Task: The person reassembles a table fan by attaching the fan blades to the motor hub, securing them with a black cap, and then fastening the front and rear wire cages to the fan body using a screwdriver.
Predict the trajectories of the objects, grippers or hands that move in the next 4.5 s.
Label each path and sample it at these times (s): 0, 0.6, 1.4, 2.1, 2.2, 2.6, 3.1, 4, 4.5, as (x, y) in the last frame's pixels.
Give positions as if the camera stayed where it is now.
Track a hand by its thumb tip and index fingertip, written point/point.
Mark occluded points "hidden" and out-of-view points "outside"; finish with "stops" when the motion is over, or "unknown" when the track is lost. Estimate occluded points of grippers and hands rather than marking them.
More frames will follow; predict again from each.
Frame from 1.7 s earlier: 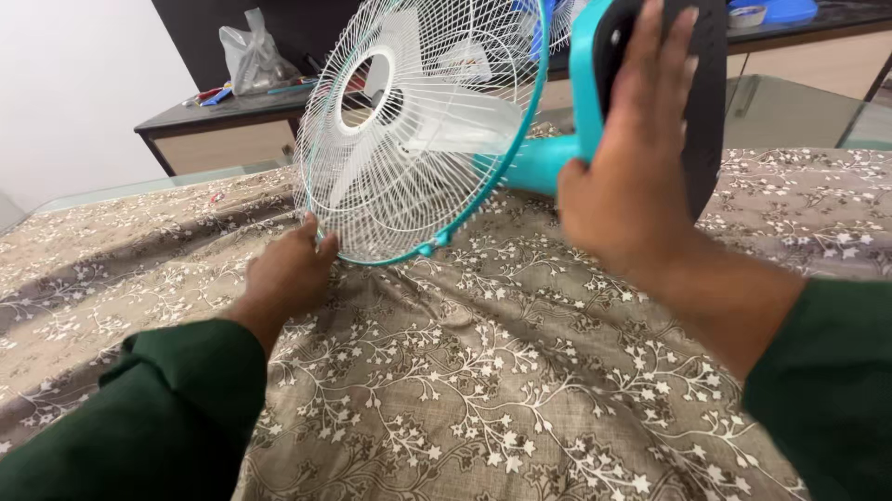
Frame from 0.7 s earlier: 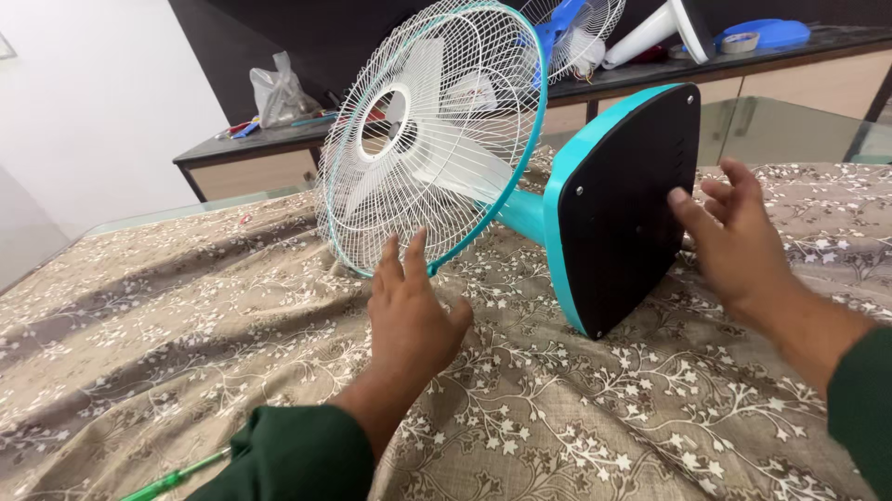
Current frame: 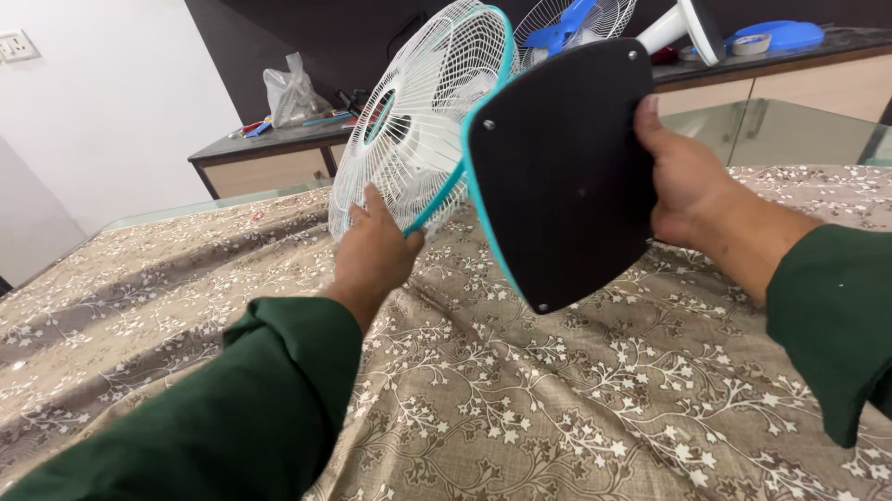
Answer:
teal and white table fan with black base: (509, 160) (489, 184) (487, 213) (487, 213) (487, 213) (487, 213) (492, 213) (494, 215) (497, 225)
green screwdriver: (175, 474) (175, 474) (175, 474) (181, 384) (267, 362) (559, 395) (555, 420) (540, 401) (537, 406)
small silver screw: (542, 306) (487, 342) (492, 400) (492, 400) (492, 400) (492, 400) (492, 400) (492, 400) (505, 406)
small silver screw: (489, 125) (444, 179) (434, 225) stops
small silver screw: (649, 241) (603, 293) (637, 358) stops
left hand: (418, 234)/(359, 187) (392, 255)/(340, 209) (149, 408)/(143, 397) (153, 439)/(158, 427) (246, 409)/(253, 397) (553, 428)/(533, 430) (496, 379)/(481, 347) (494, 384)/(482, 344) (497, 394)/(482, 351)
right hand: (650, 97)/(589, 128) (617, 164)/(562, 184) (650, 228)/(640, 242) (609, 345)/(613, 356) (582, 375)/(584, 379) (563, 393)/(544, 421) (541, 414)/(538, 445) (540, 388)/(533, 425) (539, 435)/(554, 428)

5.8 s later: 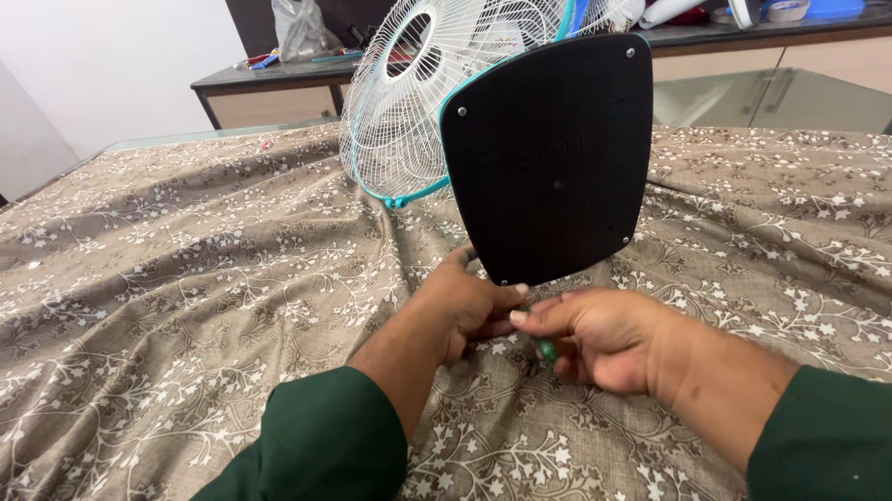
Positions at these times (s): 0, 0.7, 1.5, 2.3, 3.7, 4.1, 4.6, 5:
green screwdriver: (539, 340) (536, 336) (538, 317) (532, 314) (346, 320) (346, 320) (346, 320) (327, 329)
left hand: (522, 290)/(482, 251) (522, 292)/(511, 303) (524, 291)/(540, 314) (511, 290)/(528, 300) (481, 279)/(460, 256) (485, 285)/(480, 277) (325, 308)/(327, 304) (273, 345)/(266, 340)
right hand: (521, 317)/(532, 320) (519, 320)/(522, 331) (522, 325)/(538, 313) (513, 285)/(516, 315) (508, 287)/(509, 277) (502, 304)/(507, 295) (367, 321)/(367, 304) (335, 333)/(329, 321)

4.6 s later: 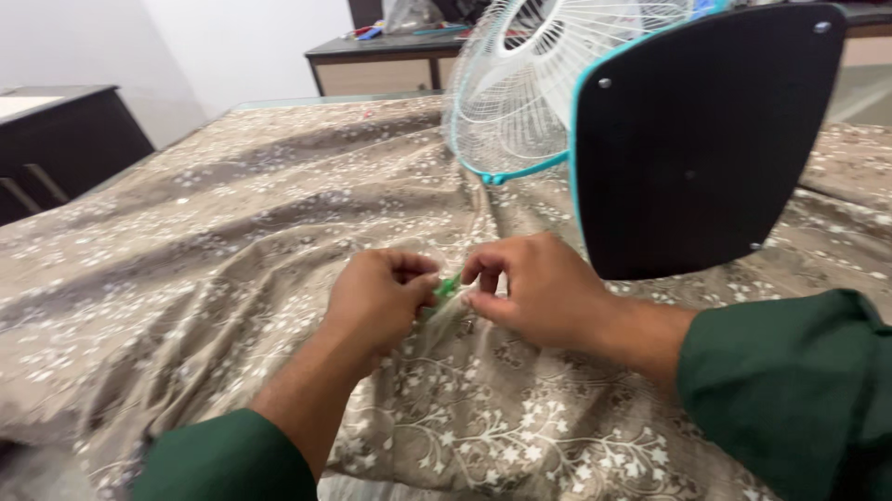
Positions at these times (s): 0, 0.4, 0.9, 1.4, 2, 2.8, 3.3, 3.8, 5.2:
teal and white table fan with black base: (641, 122) (641, 122) (641, 122) (641, 122) (638, 84) (635, 84) (637, 86) (642, 80) (631, 83)
green screwdriver: (445, 289) (431, 301) (482, 296) (634, 150) (636, 138) (634, 139) (645, 127) (634, 130) (609, 114)
left hand: (431, 281)/(431, 277) (379, 308)/(372, 302) (365, 297)/(355, 292) (531, 124)/(515, 95) (571, 71)/(590, 62) (569, 69)/(585, 63) (588, 127)/(585, 59) (581, 82)/(582, 49) (594, 64)/(585, 52)
right hand: (476, 300)/(476, 283) (438, 306)/(431, 294) (496, 292)/(472, 279) (634, 117)/(605, 140) (640, 104)/(593, 144) (636, 109)/(595, 148) (644, 101)/(614, 125) (616, 108)/(619, 138) (606, 44)/(593, 90)

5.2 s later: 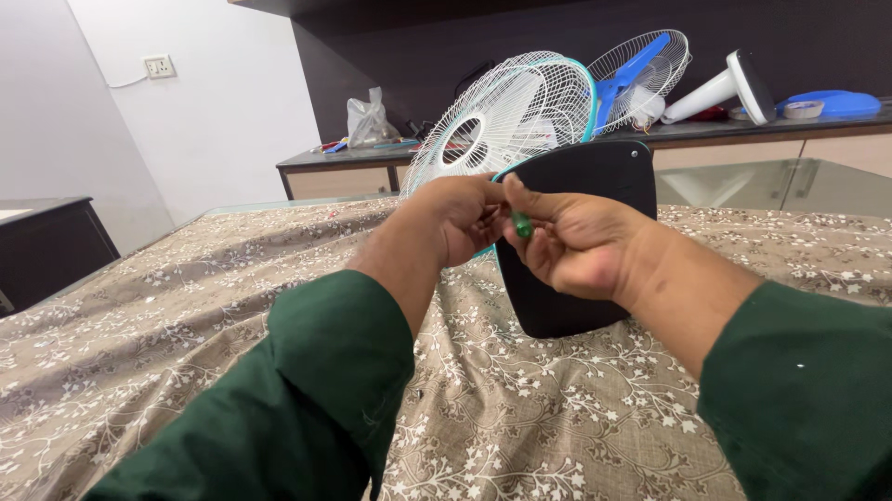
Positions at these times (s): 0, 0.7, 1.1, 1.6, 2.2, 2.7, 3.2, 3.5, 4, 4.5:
green screwdriver: (520, 220) (516, 209) (521, 216) (517, 217) (529, 234) (592, 285) (593, 307) (613, 295) (675, 327) (695, 346)
left hand: (511, 184)/(506, 174) (522, 164)/(503, 201) (505, 188)/(506, 209) (510, 180)/(507, 209) (484, 193)/(520, 205) (498, 199)/(514, 201) (491, 251)/(507, 277) (424, 346)/(405, 351) (551, 310)/(531, 319) (537, 283)/(516, 273)
right hand: (510, 177)/(507, 205) (508, 183)/(515, 202) (518, 183)/(514, 218) (524, 195)/(516, 214) (531, 232)/(533, 245) (596, 310)/(588, 308) (593, 323)/(590, 328) (618, 313)/(610, 316) (683, 337)/(688, 349) (706, 355)/(701, 366)

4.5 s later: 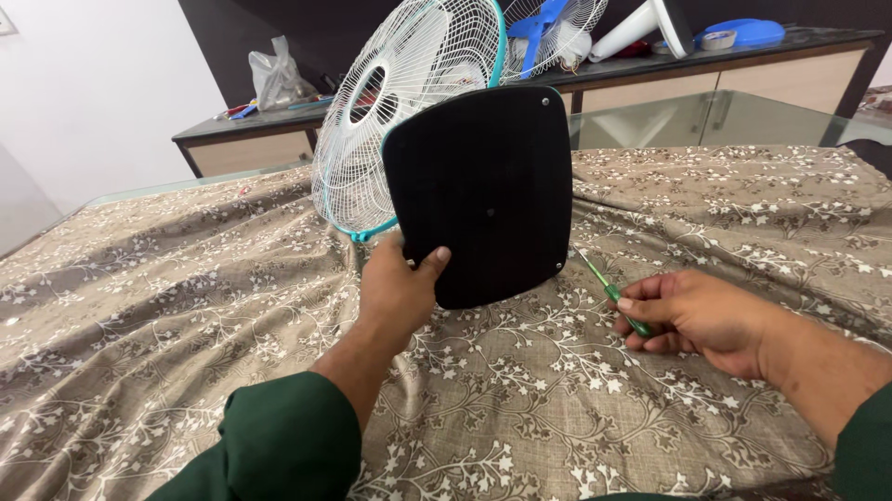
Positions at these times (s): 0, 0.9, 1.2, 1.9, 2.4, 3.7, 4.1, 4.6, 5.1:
green screwdriver: (612, 292) (585, 312) (588, 308) (599, 296) (593, 287) (594, 286) (593, 297) (608, 304) (611, 305)
left hand: (445, 249)/(426, 239) (457, 257)/(402, 231) (470, 276)/(440, 251) (473, 280)/(456, 253) stops
right hand: (621, 301)/(619, 311) (584, 321)/(592, 332) (588, 317)/(593, 330) (585, 300)/(590, 290) (585, 284)/(609, 295) (591, 293)/(587, 283) (598, 298)/(583, 310) (594, 287)/(579, 303) (592, 294)/(577, 300)

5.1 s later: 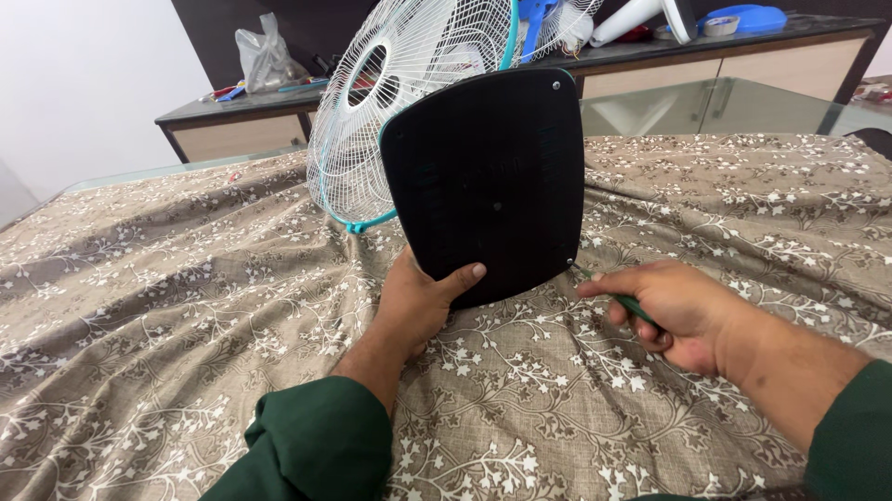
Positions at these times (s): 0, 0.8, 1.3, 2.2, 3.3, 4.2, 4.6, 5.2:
green screwdriver: (622, 298) (615, 280) (610, 281) (608, 302) (625, 289) (670, 312) (692, 323) (692, 323)
right hand: (603, 286)/(585, 292) (591, 272)/(614, 289) (575, 283)/(596, 281) (600, 285)/(587, 297) (610, 308)/(629, 289) (573, 266)/(577, 288) (575, 281)/(585, 276) (565, 276)/(583, 288)

